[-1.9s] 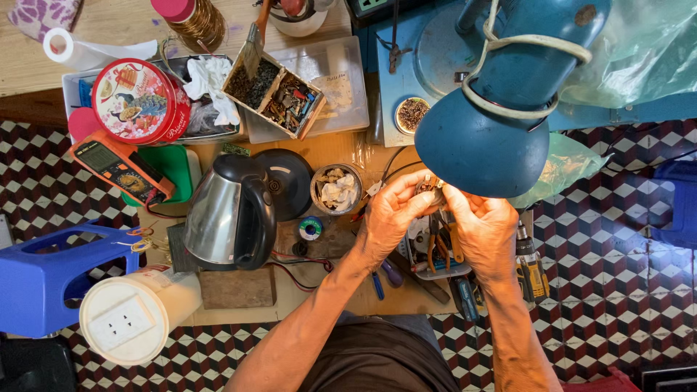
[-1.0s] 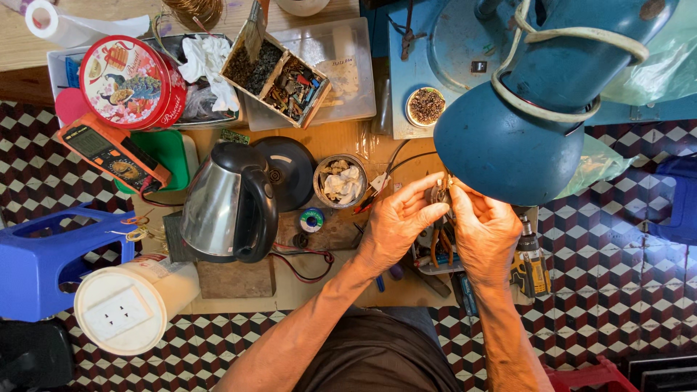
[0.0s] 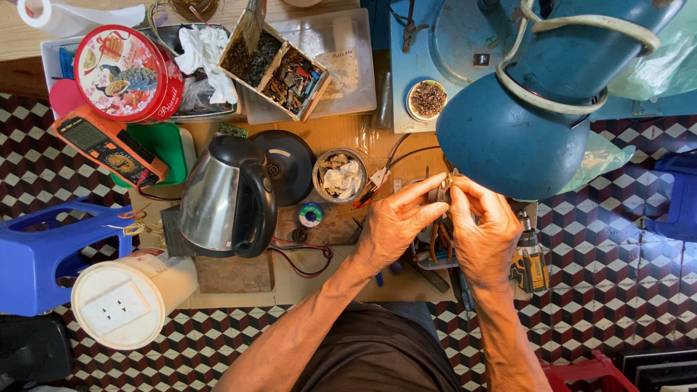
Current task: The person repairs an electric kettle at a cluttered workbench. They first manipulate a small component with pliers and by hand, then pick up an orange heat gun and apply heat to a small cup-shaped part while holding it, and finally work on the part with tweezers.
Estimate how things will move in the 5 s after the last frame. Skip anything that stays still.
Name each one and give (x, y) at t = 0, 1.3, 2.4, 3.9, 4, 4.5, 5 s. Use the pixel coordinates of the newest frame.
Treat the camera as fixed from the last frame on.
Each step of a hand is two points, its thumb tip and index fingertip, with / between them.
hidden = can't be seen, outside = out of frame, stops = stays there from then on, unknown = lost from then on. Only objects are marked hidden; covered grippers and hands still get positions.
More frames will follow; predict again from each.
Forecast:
small round kettle connector: (444, 192) (425, 201) (386, 219) (384, 205) stops
blue-handled screwdriver: (379, 278) (379, 278) (379, 278) (441, 254) (440, 251) (432, 249) (427, 251)
left hand: (443, 209)/(445, 174) (424, 206)/(428, 189) (387, 216)/(393, 204) (386, 210)/(393, 195) (386, 210)/(393, 194) (384, 209)/(390, 194) (385, 216)/(388, 198)
right hand: (454, 190)/(458, 178) (436, 210)/(439, 197) (499, 251)/(492, 240) (445, 248)/(452, 239) (444, 246)/(451, 237) (437, 244)/(442, 234) (427, 245)/(436, 235)

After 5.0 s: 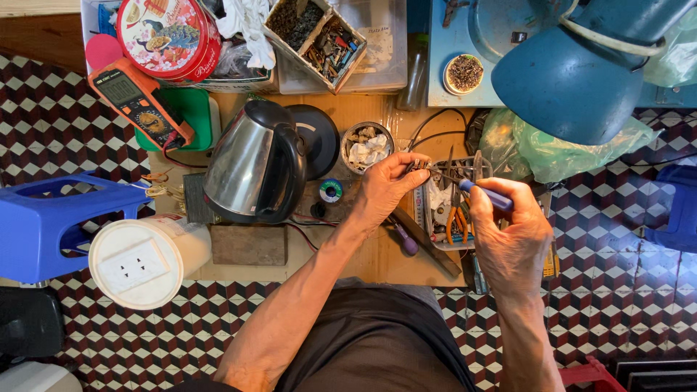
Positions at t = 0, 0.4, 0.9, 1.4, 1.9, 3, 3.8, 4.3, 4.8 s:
small round kettle connector: (419, 169) (420, 171) (423, 171) (425, 174) (424, 178) (431, 186) stops
blue-handled screwdriver: (479, 192) (469, 194) (478, 191) (467, 201) (478, 189) (490, 202) (482, 197) (493, 192) (492, 197)
left hand: (424, 175)/(426, 160) (425, 177)/(426, 161) (432, 179)/(436, 162) (434, 181)/(439, 165) (431, 184)/(435, 169) (438, 193)/(443, 175) stops
right hand: (475, 192)/(483, 184) (463, 203)/(466, 183) (470, 195)/(478, 179) (461, 212)/(463, 192) (467, 185)/(481, 178) (474, 188)/(485, 190) (470, 196)/(481, 184) (473, 186)/(486, 179) (470, 188)/(485, 185)

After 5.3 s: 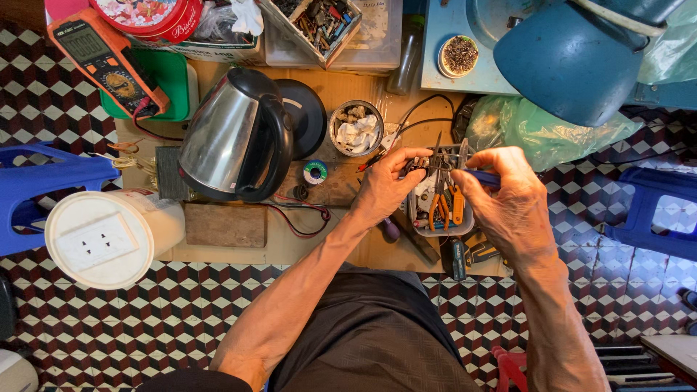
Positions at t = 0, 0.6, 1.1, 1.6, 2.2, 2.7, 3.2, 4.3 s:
blue-handled screwdriver: (475, 176) (474, 177) (474, 166) (471, 169) (469, 171) (480, 177) (481, 170) (496, 205)
left hand: (423, 173)/(428, 154) (419, 161)/(423, 143) (420, 166)/(424, 147) (421, 172)/(424, 152) (418, 170)/(421, 150) (419, 171)/(421, 151) (419, 174)/(422, 156) (413, 163)/(413, 151)
right hand: (462, 172)/(474, 167) (455, 170)/(469, 164) (455, 163)/(467, 156) (456, 164)/(471, 154) (455, 167)/(471, 160) (460, 163)/(472, 167) (463, 157)/(478, 150) (512, 208)/(504, 173)

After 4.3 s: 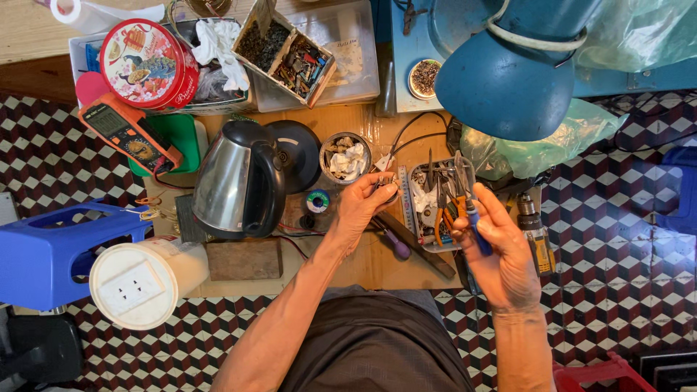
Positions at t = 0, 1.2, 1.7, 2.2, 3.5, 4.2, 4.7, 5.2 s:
small round kettle connector: (387, 186) (425, 167) (431, 159) (429, 157) (429, 163) stops
blue-handled screwdriver: (475, 221) (468, 176) (480, 172) (483, 189) (471, 172) (471, 174) (469, 175) (462, 175)
left hand: (391, 188)/(393, 176) (426, 170)/(432, 152) (428, 162)/(436, 138) (419, 159)/(433, 141) (413, 164)/(430, 146) (417, 159)/(431, 153) stops
right hand: (488, 223)/(480, 188) (444, 162)/(441, 165) (450, 160)/(451, 161) (479, 155)/(468, 158) (452, 162)/(448, 167) (446, 164)/(445, 169) stops

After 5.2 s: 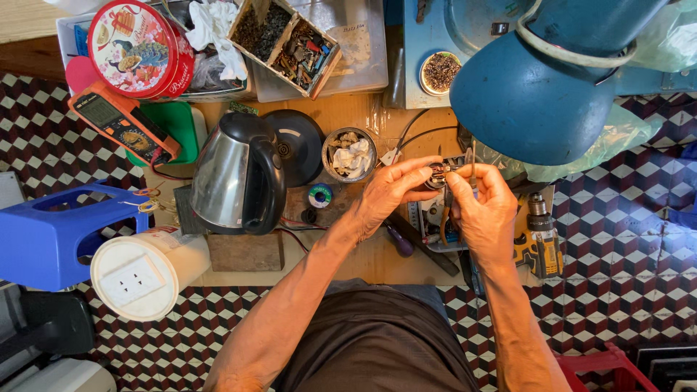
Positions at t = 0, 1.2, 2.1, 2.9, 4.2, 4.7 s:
small round kettle connector: (437, 175) (435, 178) (433, 181) (432, 181) (431, 162) (433, 158)
blue-handled screwdriver: (474, 187) (466, 206) (463, 212) (454, 208) (452, 197) (449, 195)
left hand: (425, 168)/(442, 160) (418, 169)/(440, 167) (417, 170)/(444, 162) (422, 165)/(446, 161) (412, 161)/(427, 167) (416, 156)/(427, 163)
right hand: (451, 177)/(455, 175) (436, 198)/(447, 175) (436, 200)/(446, 182) (435, 199)/(442, 184) (452, 167)/(441, 177) (450, 166)/(439, 170)

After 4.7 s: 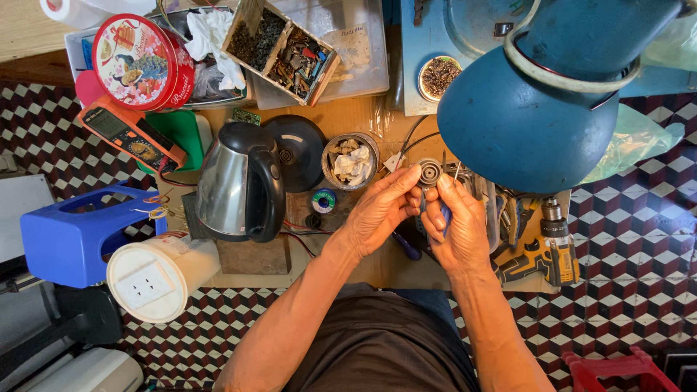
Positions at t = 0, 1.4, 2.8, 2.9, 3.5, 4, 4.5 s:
small round kettle connector: (429, 172) (419, 163) (413, 162) stops
blue-handled screwdriver: (446, 211) (427, 208) stops
left hand: (411, 171)/(423, 178) (420, 176)/(421, 169) (409, 170)/(414, 174) (408, 170)/(415, 175) (403, 165)/(413, 172) (401, 160)/(411, 162) (402, 163)/(413, 165)
right hand: (448, 181)/(436, 184) (432, 175)/(425, 179) (427, 172)/(416, 176) stops

